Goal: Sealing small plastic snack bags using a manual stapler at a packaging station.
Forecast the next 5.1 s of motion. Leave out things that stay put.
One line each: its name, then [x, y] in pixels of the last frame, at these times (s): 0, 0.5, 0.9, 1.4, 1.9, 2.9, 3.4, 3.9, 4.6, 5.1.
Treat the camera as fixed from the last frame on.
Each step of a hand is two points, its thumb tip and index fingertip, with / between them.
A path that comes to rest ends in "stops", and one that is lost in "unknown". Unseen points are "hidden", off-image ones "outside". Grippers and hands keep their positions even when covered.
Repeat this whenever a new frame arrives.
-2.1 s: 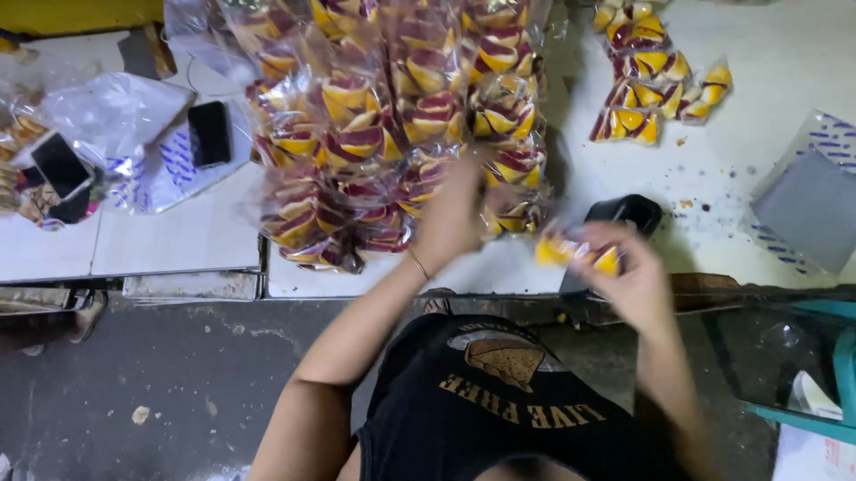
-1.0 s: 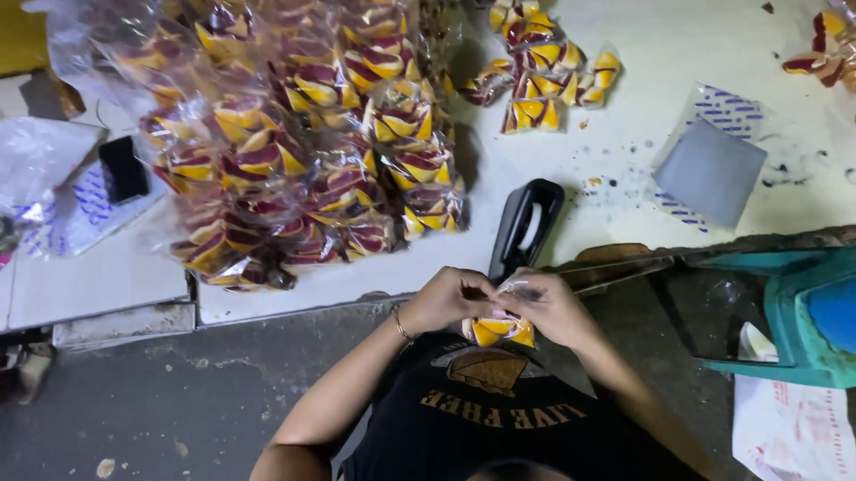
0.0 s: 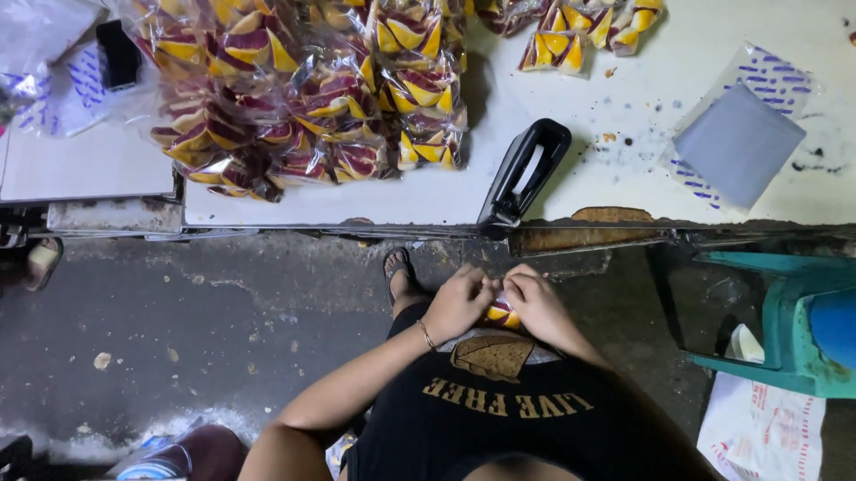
small clear bag of purple-yellow snacks: [500, 309] [484, 265] [482, 255] [552, 130] outside stops
small clear bag of purple-yellow snacks: hidden hidden hidden hidden [434, 173] [516, 296] [494, 313] [480, 284] [458, 236] [460, 218]
left hand: [492, 288]/[488, 290] [459, 235]/[458, 219] [449, 215]/[447, 218] [336, 67]/[335, 6] [406, 149]/[406, 129] [513, 294]/[522, 292] [495, 308]/[496, 296] [463, 254]/[466, 236] [430, 187]/[437, 170] [398, 152]/[402, 120]
right hand: [506, 290]/[509, 299] [496, 243]/[502, 239] [466, 217]/[469, 191] [465, 122]/[535, 67] [421, 129]/[419, 136] [528, 279]/[534, 257] [506, 304]/[501, 297] [507, 228]/[528, 219] [444, 199]/[459, 181] [415, 216]/[433, 181]

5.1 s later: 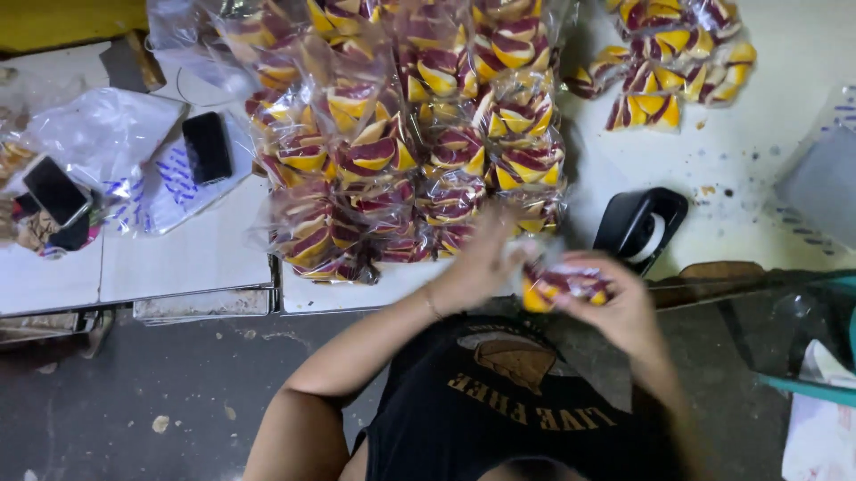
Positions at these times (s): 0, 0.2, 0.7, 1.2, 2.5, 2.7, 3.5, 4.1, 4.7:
small clear bag of purple-yellow snacks: [562, 285] [658, 135] [669, 77] stops
small clear bag of purple-yellow snacks: hidden [306, 109] [526, 248] [610, 329] [566, 311] [560, 306] [664, 104] [694, 149] [694, 149]
small clear bag of purple-yellow snacks: hidden hidden hidden hidden hidden hidden [399, 114] [627, 278] [651, 349]
left hand: [534, 247]/[530, 211] [360, 138]/[308, 104] [523, 217]/[518, 219] [671, 358]/[658, 351] [566, 296]/[560, 277] [556, 287]/[552, 267] [431, 120]/[427, 123] [587, 216]/[587, 222] [674, 355]/[665, 341]
right hand: [548, 307]/[562, 268] [602, 189]/[725, 143] [534, 260]/[535, 252] [671, 315]/[659, 311] [625, 312]/[632, 311] [593, 308]/[588, 317] [619, 139]/[733, 138] [655, 271]/[649, 236] [666, 312]/[662, 299]

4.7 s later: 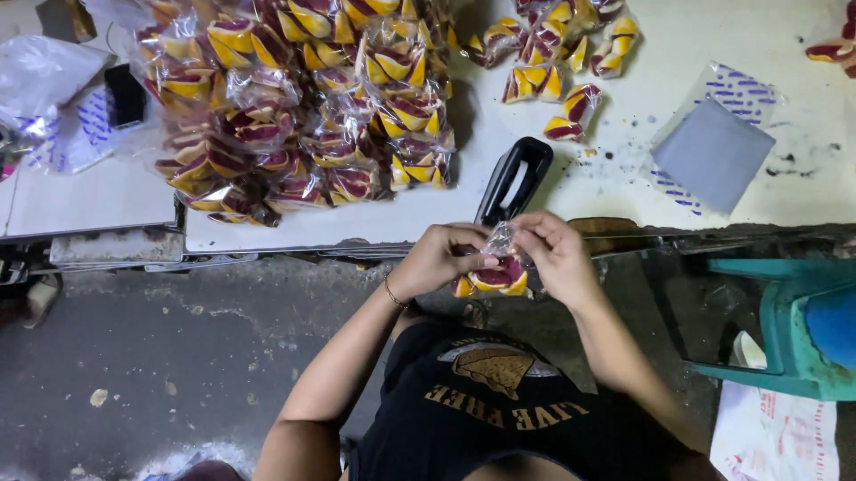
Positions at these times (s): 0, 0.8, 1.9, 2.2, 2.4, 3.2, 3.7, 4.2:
small clear bag of purple-yellow snacks: [492, 270] [481, 312] [434, 248] [436, 239] [464, 202] outside hidden hidden
small clear bag of purple-yellow snacks: hidden hidden hidden hidden hidden [437, 164] [478, 284] [484, 321]
left hand: [501, 267]/[497, 257] [474, 306]/[473, 294] [419, 216]/[419, 198] [409, 207]/[411, 197] [400, 128]/[405, 98] [419, 119]/[412, 97] [477, 281]/[477, 275] [495, 315]/[489, 294]
right hand: [513, 240]/[510, 228] [492, 300]/[485, 291] [430, 232]/[436, 229] [428, 215]/[441, 199] [429, 209]/[438, 175] [423, 158]/[428, 146] [505, 264]/[493, 244] [502, 315]/[490, 302]

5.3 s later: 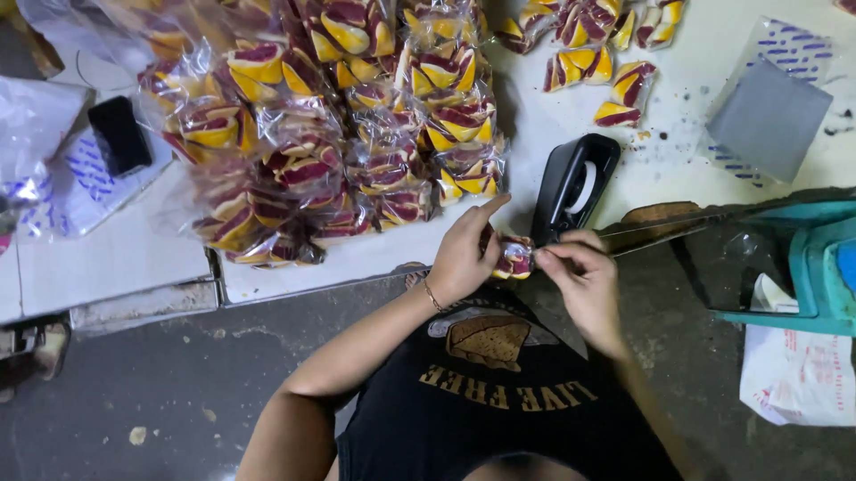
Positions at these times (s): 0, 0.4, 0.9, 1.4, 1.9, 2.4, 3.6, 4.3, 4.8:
small clear bag of purple-yellow snacks: [512, 258] [507, 249] outside [678, 26] stops
small clear bag of purple-yellow snacks: hidden hidden hidden hidden [363, 95] [389, 79] [526, 240] [540, 236] [526, 127]
left hand: [494, 235]/[508, 194] [488, 239]/[487, 243] outside outside [383, 108]/[318, 63] [386, 92]/[392, 83] [515, 222]/[506, 212] [529, 224]/[527, 197] [535, 111]/[525, 97]
right hand: [539, 256]/[545, 250] [502, 227]/[522, 202] [652, 52]/[633, 41] [419, 96]/[414, 71] [389, 113]/[382, 79] [382, 119]/[403, 23] [574, 217]/[575, 209] [575, 219]/[588, 196] [654, 170]/[672, 159]

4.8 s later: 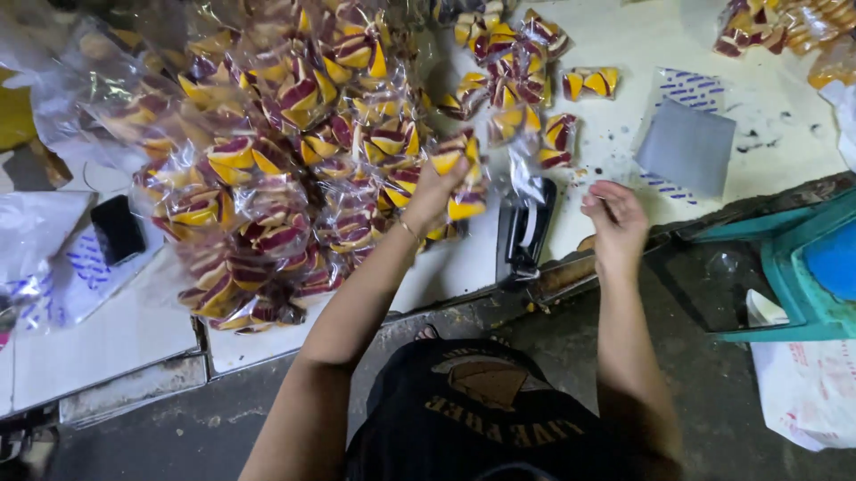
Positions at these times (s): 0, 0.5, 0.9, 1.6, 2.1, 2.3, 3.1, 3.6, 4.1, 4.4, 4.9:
small clear bag of purple-yellow snacks: [471, 174] [509, 216] [539, 225] [548, 271] [573, 292] [573, 298] [547, 281] [498, 288] [424, 289] [417, 297] [420, 283]
purple-yellow snack wedge: hidden hidden [561, 204] [616, 193] [616, 193] [616, 193] [616, 193] [616, 193] [610, 198] [609, 183] [562, 171]
left hand: [473, 159]/[467, 150] [517, 204]/[514, 185] [553, 215]/[539, 189] [561, 266]/[540, 235] [584, 273]/[574, 262] [591, 278]/[579, 268] [552, 259]/[544, 259] [504, 262]/[497, 265] [410, 259]/[420, 262] [401, 277]/[415, 271] [408, 262]/[422, 260]
right hand: [589, 196]/[601, 184] [528, 237]/[531, 214] [561, 235]/[566, 192] [580, 288]/[577, 276] [598, 328]/[593, 322] [594, 333]/[585, 327] [560, 307]/[569, 281] [505, 306]/[499, 290] [613, 212]/[603, 193] [603, 186]/[604, 168] [520, 169]/[528, 144]

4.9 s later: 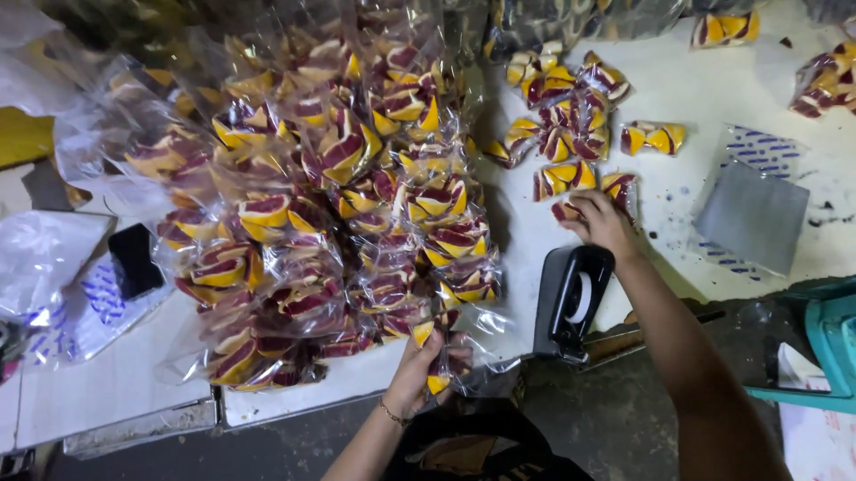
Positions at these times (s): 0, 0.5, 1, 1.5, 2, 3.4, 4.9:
small clear bag of purple-yellow snacks: [449, 353] [487, 345] [500, 386] [508, 404] [515, 398] [534, 303] [582, 434]
purple-yellow snack wedge: [564, 212] [553, 233] [553, 233] [552, 235] [546, 228] hidden hidden
purple-yellow snack wedge: [606, 230] [559, 213] [556, 205] [559, 222] [552, 217] hidden hidden
left hand: [439, 331]/[451, 324] [472, 315]/[472, 313] [475, 374]/[482, 355] [483, 395]/[486, 365] [488, 382]/[488, 377] [546, 290]/[520, 269] [567, 406]/[560, 391]
right hand: [561, 225]/[570, 199] [561, 210]/[559, 202] [553, 210]/[549, 198] [559, 243]/[549, 225] [549, 223]/[537, 214] [564, 299]/[552, 276] [582, 425]/[593, 424]

